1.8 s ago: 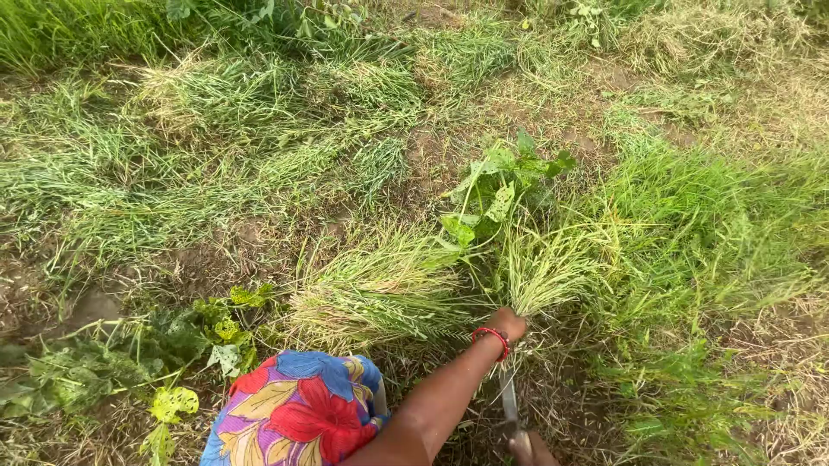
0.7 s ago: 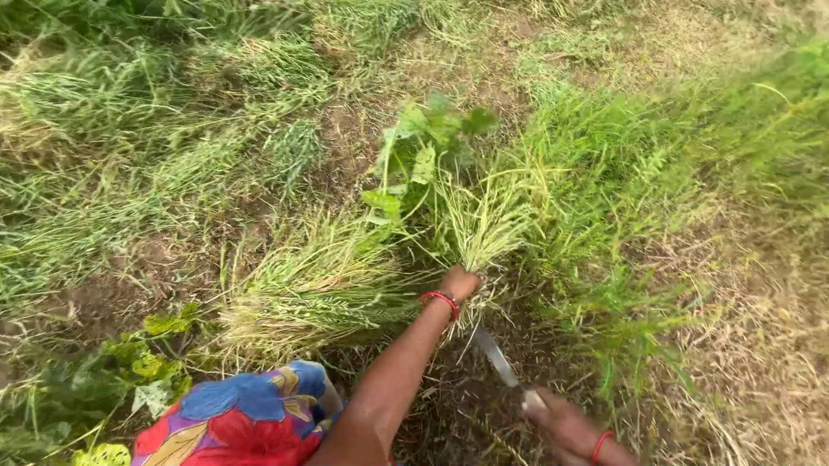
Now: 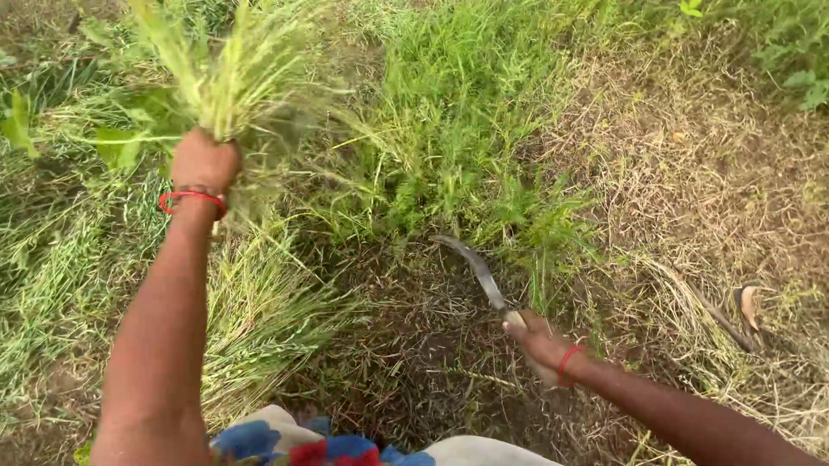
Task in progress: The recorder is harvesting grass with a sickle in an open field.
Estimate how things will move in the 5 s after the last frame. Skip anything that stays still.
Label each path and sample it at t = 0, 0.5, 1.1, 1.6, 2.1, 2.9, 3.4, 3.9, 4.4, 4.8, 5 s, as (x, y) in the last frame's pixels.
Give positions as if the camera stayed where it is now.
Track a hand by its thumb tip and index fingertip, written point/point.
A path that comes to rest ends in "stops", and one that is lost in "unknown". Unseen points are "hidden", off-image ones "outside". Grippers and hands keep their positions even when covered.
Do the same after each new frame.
curved sickle with wooden handle: (488, 283) (488, 298) (556, 283) (582, 304) (665, 361) (555, 314) (551, 380) (596, 363) (614, 355) (617, 375) (595, 371)
bundle of long yellow-green grass: (233, 80) (272, 306) (355, 299) (355, 299) (355, 299) hidden hidden hidden hidden hidden hidden
handful of green grass stalks: hidden hidden hidden hidden hidden (496, 262) (465, 248) (480, 281) (571, 188) (704, 189) (614, 407)
left hand: (232, 152)/(224, 151) (227, 346)/(224, 338) (322, 287)/(306, 287) (460, 347)/(448, 338) (531, 369)/(523, 347) (519, 299)/(490, 296) (458, 285)/(448, 284) (448, 318)/(444, 322) (537, 206)/(535, 209) (725, 216)/(705, 225) (580, 417)/(575, 425)
right hand: (509, 326)/(513, 329) (503, 338)/(508, 333) (574, 326)/(580, 322) (613, 356)/(616, 352) (684, 415)/(682, 425) (567, 345)/(567, 343) (572, 409)/(567, 415) (621, 409)/(618, 416) (646, 408)/(641, 416) (646, 433)/(634, 429) (620, 431)/(621, 419)

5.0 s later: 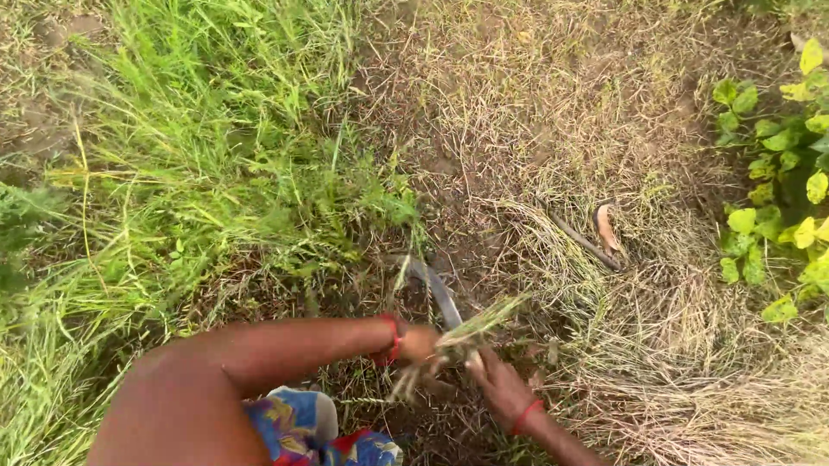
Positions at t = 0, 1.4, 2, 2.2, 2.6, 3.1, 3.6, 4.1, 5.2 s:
curved sickle with wooden handle: (446, 304) (498, 304) (475, 273) (459, 231) (442, 230) (427, 231) (482, 296) (427, 256) (459, 254)
handful of green grass stalks: (469, 330) (387, 137) (472, 217) (450, 250) (443, 181) (457, 156) (402, 165) (415, 138) (462, 176)
left hand: (438, 353)/(438, 358) (378, 152)/(374, 156) (458, 259)/(447, 256) (402, 267)/(406, 266) (418, 213)/(404, 180) (424, 195)/(424, 188) (400, 205)/(383, 198) (403, 186)/(395, 191) (430, 217)/(424, 209)
right hand: (470, 359)/(474, 342) (521, 364)/(513, 360) (481, 307)/(477, 304) (463, 271)/(470, 269) (440, 262)/(451, 263) (424, 264)/(439, 261) (495, 347)/(498, 335) (442, 305)/(446, 300) (464, 296)/(472, 293)

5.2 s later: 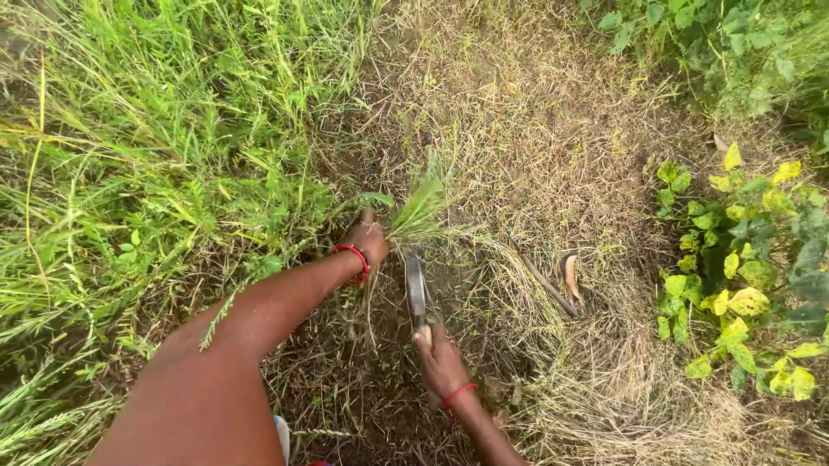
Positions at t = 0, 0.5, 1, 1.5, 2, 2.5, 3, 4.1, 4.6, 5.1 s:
curved sickle with wooden handle: (416, 293) (433, 354) (358, 303) (337, 294) (413, 351) (337, 292) (301, 318) (299, 340) (345, 328) (265, 290)
handful of green grass stalks: (417, 211) (457, 297) (334, 248) (348, 210) (336, 159) (406, 344) (287, 260) (314, 250) (261, 100) (294, 329)
left hand: (381, 248)/(375, 239) (424, 320)/(421, 315) (308, 291)/(293, 272) (314, 241)/(307, 232) (303, 197)/(296, 204) (364, 358)/(352, 346) (238, 275)/(217, 253) (254, 279)/(251, 278) (239, 161)/(236, 160) (217, 289)/(212, 293)
right hand: (419, 337)/(425, 333) (441, 391)/(441, 381) (368, 340)/(375, 340) (348, 341)/(356, 342) (442, 409)/(438, 407) (371, 378)/(370, 369) (311, 364)/(324, 357) (330, 401)/(337, 388) (373, 391)/(375, 378) (308, 366)/(294, 349)

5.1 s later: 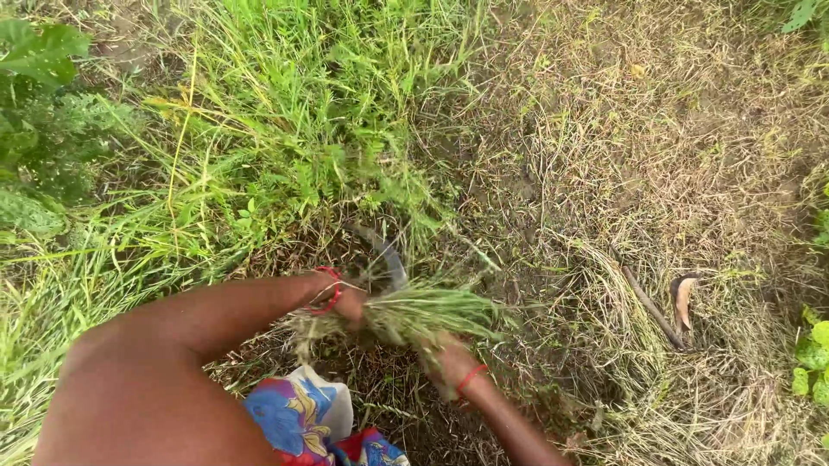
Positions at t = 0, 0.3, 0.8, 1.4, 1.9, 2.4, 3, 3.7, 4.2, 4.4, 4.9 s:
curved sickle with wooden handle: (395, 272) (392, 305) (367, 301) (496, 317) (470, 279) (449, 269) (429, 277) (548, 279) (506, 273) (496, 263) (481, 257)
handful of green grass stalks: (414, 313) (365, 274) (397, 230) (440, 47) (514, 331) (442, 222) (447, 186) (483, 81) (550, 255) (516, 227) (535, 153)
left hand: (355, 264)/(351, 267) (303, 266)/(296, 271) (341, 240)/(338, 237) (452, 41)/outside (452, 326)/(469, 321) (393, 243)/(389, 227) (405, 214)/(402, 215) (443, 139)/(432, 150) (493, 219)/(505, 213) (485, 222)/(493, 225) (513, 187)/(515, 180)
right hand: (424, 350)/(413, 331) (396, 341)/(403, 330) (382, 355)/(389, 349) (525, 382)/(517, 375) (483, 343)/(478, 354) (447, 303)/(455, 305) (438, 323)/(441, 323) (547, 344)/(547, 341) (504, 299)/(504, 300) (494, 273)/(501, 270) (475, 306)/(483, 300)

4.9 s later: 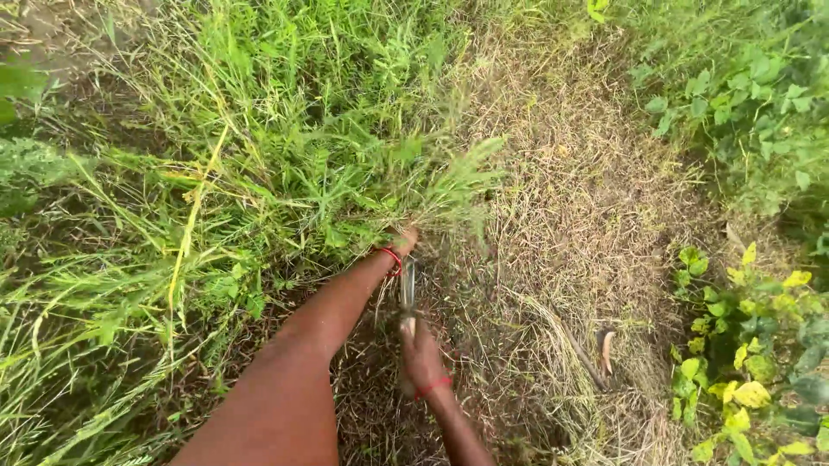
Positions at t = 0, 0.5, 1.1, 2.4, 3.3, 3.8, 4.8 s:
curved sickle with wooden handle: (408, 287) (433, 295) (386, 290) (361, 288) (337, 307) (348, 317) (421, 323)
handful of green grass stalks: (447, 194) (497, 341) (413, 221) (357, 230) (391, 202) (389, 200) (423, 141)
left hand: (429, 224)/(430, 218) (438, 344)/(439, 330) (373, 254)/(362, 247) (313, 265)/(305, 245) (348, 224)/(345, 228) (337, 242)/(332, 240) (420, 191)/(409, 147)
right hand: (406, 335)/(411, 329) (438, 367)/(437, 362) (384, 331)/(395, 318) (363, 321)/(369, 305) (347, 378)/(352, 337) (362, 392)/(366, 360) (416, 411)/(422, 380)

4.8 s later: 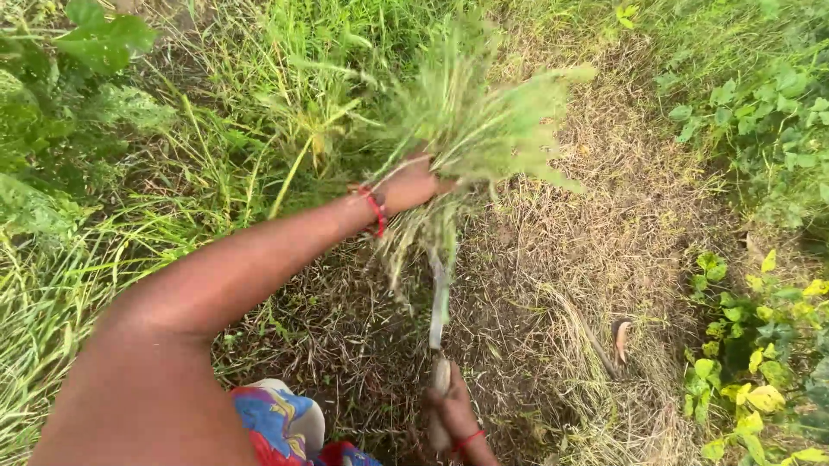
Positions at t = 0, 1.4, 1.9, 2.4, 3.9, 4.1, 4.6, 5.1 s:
curved sickle with wooden handle: (439, 315) (331, 300) (361, 298) (381, 297) (326, 343) (349, 375) (302, 343) (268, 293)
handful of green grass stalks: (469, 140) (397, 234) (397, 252) (464, 370) (342, 245) (396, 280) (311, 291) (284, 217)
left hand: (461, 185)/(454, 145) (334, 259)/(333, 250) (347, 265)/(359, 246) (393, 378)/(396, 355) (292, 281)/(292, 272) (332, 312)/(341, 291) (257, 326)/(249, 319) (227, 253)/(223, 233)
right hand: (426, 396)/(434, 368) (333, 355)/(344, 315) unknown

